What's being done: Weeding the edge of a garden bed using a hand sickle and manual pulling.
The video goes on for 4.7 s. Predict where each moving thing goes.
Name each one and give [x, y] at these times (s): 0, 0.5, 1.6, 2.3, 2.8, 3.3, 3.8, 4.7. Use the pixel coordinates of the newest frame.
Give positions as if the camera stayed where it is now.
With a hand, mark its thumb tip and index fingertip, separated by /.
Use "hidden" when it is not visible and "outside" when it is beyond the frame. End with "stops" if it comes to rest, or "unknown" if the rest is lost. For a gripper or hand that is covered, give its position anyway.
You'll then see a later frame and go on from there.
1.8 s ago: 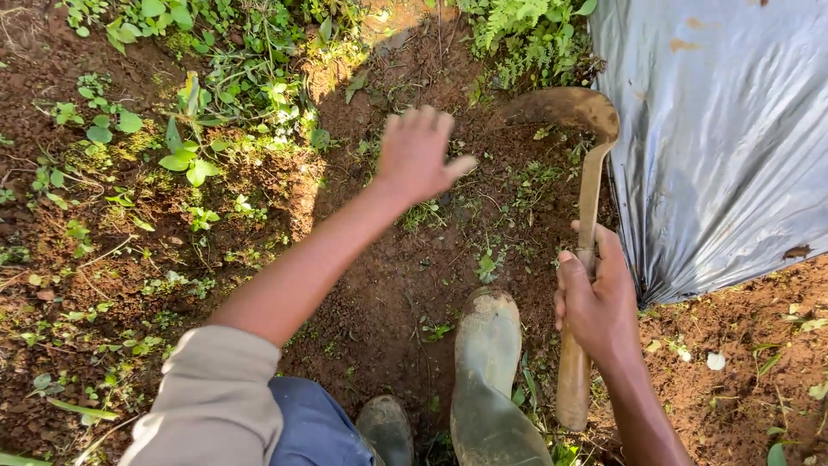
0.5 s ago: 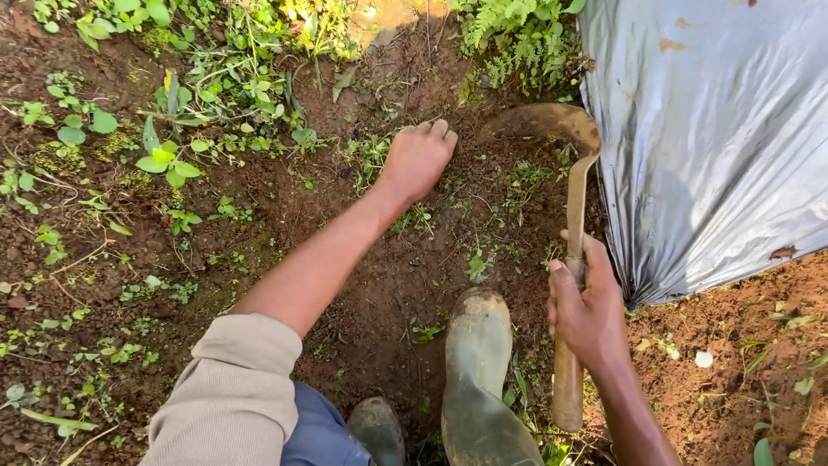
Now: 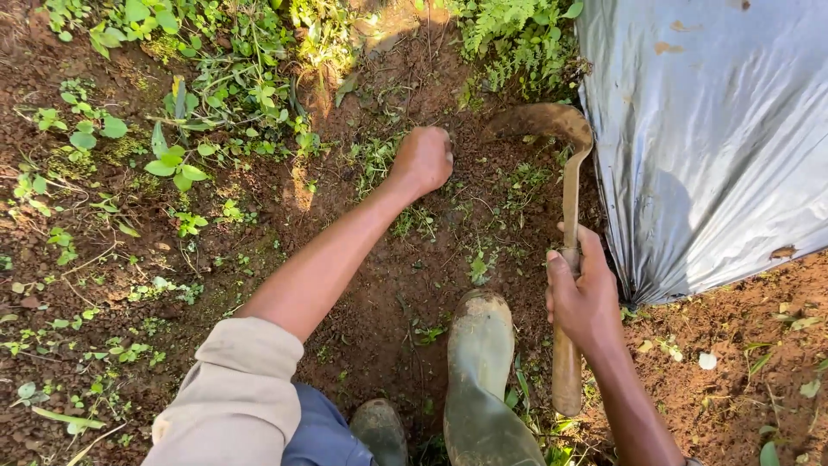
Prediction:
hand sickle with wooden handle: [571, 214] [577, 216] [583, 232] [571, 205] [570, 208] [543, 172] [545, 203] [534, 214]
clump of small weeds: [374, 160] [374, 160] [374, 160] [384, 156] [381, 155] [383, 153] [381, 155] [402, 170]
left hand: [446, 159]/[447, 163] [440, 177]/[452, 179] [434, 190]/[446, 184] [439, 160]/[434, 142] [424, 141]/[429, 136] [417, 139]/[420, 130] [424, 150]/[426, 147] [411, 171]/[410, 155]
right hand: [556, 256]/[563, 225] [563, 265]/[567, 229] [570, 277]/[573, 243] [555, 252]/[558, 217] [556, 253]/[560, 219] [527, 218]/[530, 191] [529, 239]/[533, 215] [518, 249]/[516, 231]

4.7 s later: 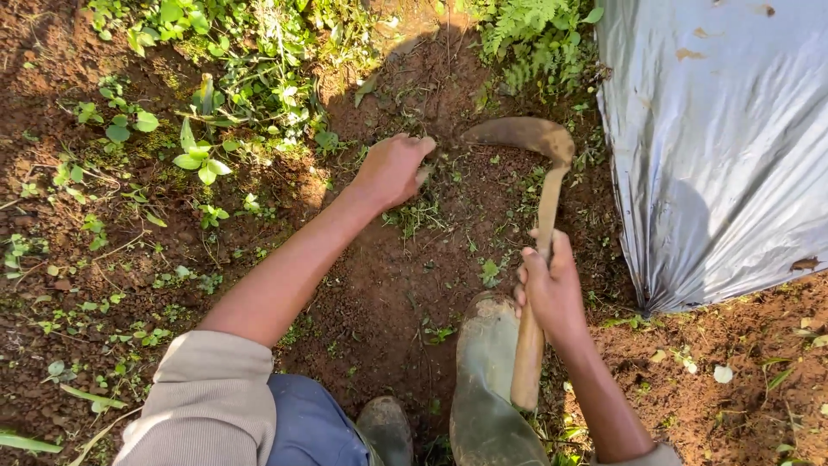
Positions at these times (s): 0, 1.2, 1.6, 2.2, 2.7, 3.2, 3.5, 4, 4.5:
hand sickle with wooden handle: [547, 217] [574, 231] [555, 208] [714, 185] outside outside outside [762, 9] outside
clump of small weeds: [417, 171] [383, 149] stops
green fern sprig: [523, 26] [523, 26] [523, 26] [523, 26] [523, 26] [523, 26] [523, 26] outside [470, 52]
left hand: [425, 173]/[425, 156] [448, 154]/[454, 155] [455, 164]/[464, 163] [367, 165]/[376, 146] [456, 163]/[465, 146] outside outside [570, 2]/outside [530, 21]/[521, 19]
right hand: [530, 252]/[529, 234] [553, 276]/[557, 250] [539, 243]/[539, 222] [661, 249]/[676, 217] outside [821, 105]/outside [777, 111]/[817, 59] [698, 99]/[723, 54] [656, 64]/[694, 22]

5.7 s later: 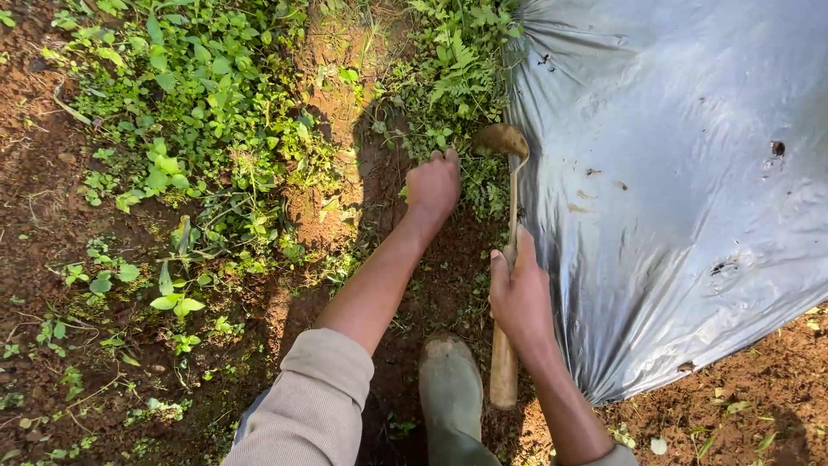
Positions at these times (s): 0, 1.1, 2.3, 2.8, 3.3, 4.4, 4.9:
hand sickle with wooden handle: [514, 220] [541, 161] [568, 217] [565, 227] [552, 200] [530, 240] [526, 247]
green fern sprig: [405, 193] [411, 195] hidden [428, 211] [420, 215] [416, 227] hidden
left hand: [448, 176]/[451, 158] [454, 188]/[457, 172] [485, 160]/[466, 162] [475, 183]/[464, 164] [465, 185]/[464, 177] [465, 205]/[466, 193] [464, 212]/[456, 200]
right hand: [491, 258]/[518, 225] [513, 227]/[545, 190] [543, 266]/[567, 230] [541, 276]/[568, 243] [523, 261]/[554, 227] [512, 281]/[534, 250] [505, 297]/[530, 260]

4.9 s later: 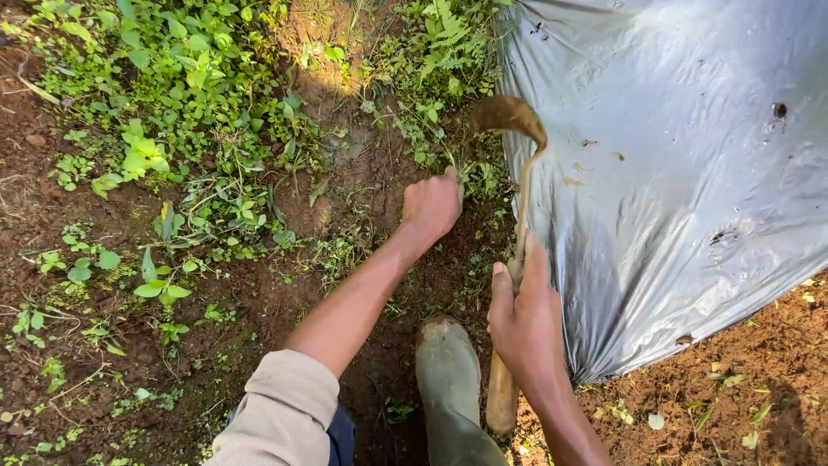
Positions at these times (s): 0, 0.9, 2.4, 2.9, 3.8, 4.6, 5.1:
hand sickle with wooden handle: [523, 220] [533, 246] [552, 247] [553, 248] [544, 232] [528, 230] [512, 237]
green fern sprig: hidden hidden [465, 229] [448, 243] [436, 231] [452, 234] [446, 246]
left hand: [458, 192]/[450, 180] [487, 179]/[485, 170] [497, 199]/[495, 173] [492, 190]/[484, 165] [444, 173]/[436, 163] [469, 175]/[455, 174] [471, 188]/[461, 189]
right hand: [502, 272]/[526, 234] [515, 279]/[532, 251] [526, 288]/[552, 250] [527, 286]/[556, 248] [525, 275]/[552, 240] [509, 270]/[538, 232] [497, 273]/[515, 238]

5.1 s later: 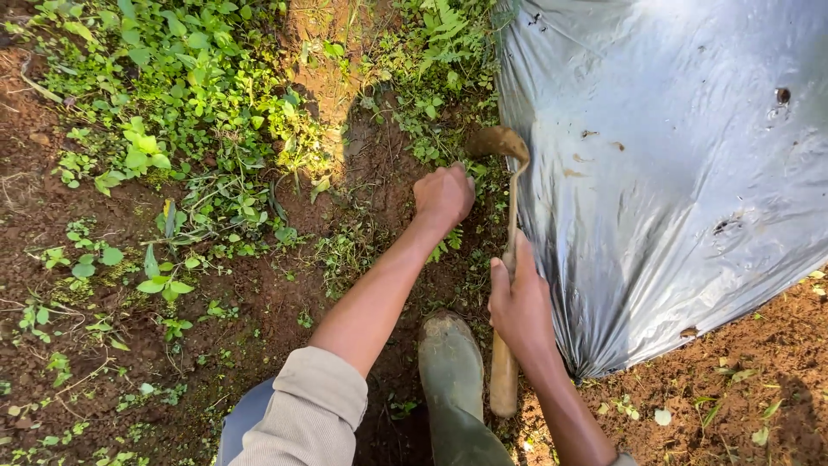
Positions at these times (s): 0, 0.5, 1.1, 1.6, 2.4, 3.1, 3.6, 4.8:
hand sickle with wooden handle: [512, 230] [524, 243] [531, 235] [544, 230] [564, 225] [547, 230] [530, 230] [689, 195]
green fern sprig: [448, 242] [448, 244] [441, 245] [450, 257] [453, 256] [433, 268] [425, 264] [415, 265]
left hand: [473, 183]/[463, 185] [474, 181]/[463, 187] [455, 184]/[451, 166] [487, 189]/[490, 176] [429, 185]/[419, 164] [457, 194]/[442, 179] [425, 197]/[420, 189] [483, 278]/[460, 245]
right hand: [498, 266]/[516, 231] [501, 291]/[532, 250] [508, 279]/[540, 235] [526, 276]/[552, 237] [536, 279]/[568, 235] [531, 280]/[554, 241] [515, 274]/[534, 234] [655, 247]/[654, 237]

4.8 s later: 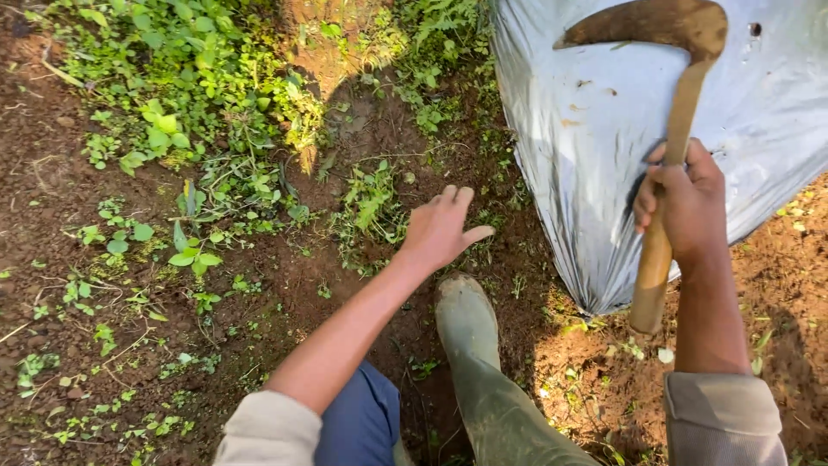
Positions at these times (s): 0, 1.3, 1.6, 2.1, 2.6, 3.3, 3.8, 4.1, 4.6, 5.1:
hand sickle with wooden handle: [681, 123] [670, 125] [665, 138] [678, 128] [680, 122] [643, 85] [561, 72] [516, 106] [506, 93] [492, 101]
left hand: [494, 233]/[468, 206] [415, 191]/[404, 219] [429, 197]/[422, 209] [363, 176]/[362, 176] [339, 162]/[326, 179] [412, 134]/[401, 137] [459, 117]/[459, 78] [461, 94]/[452, 55] [435, 71]/[431, 75] [433, 86]/[431, 91]
right hand: [653, 176]/[652, 166] [650, 165]/[649, 164] [641, 168]/[638, 178] [651, 178]/[649, 174] [651, 169]/[651, 172] [623, 138]/[614, 129] [539, 114]/[539, 102] [499, 141]/[498, 124] [491, 124]/[491, 107] [486, 121]/[481, 110]

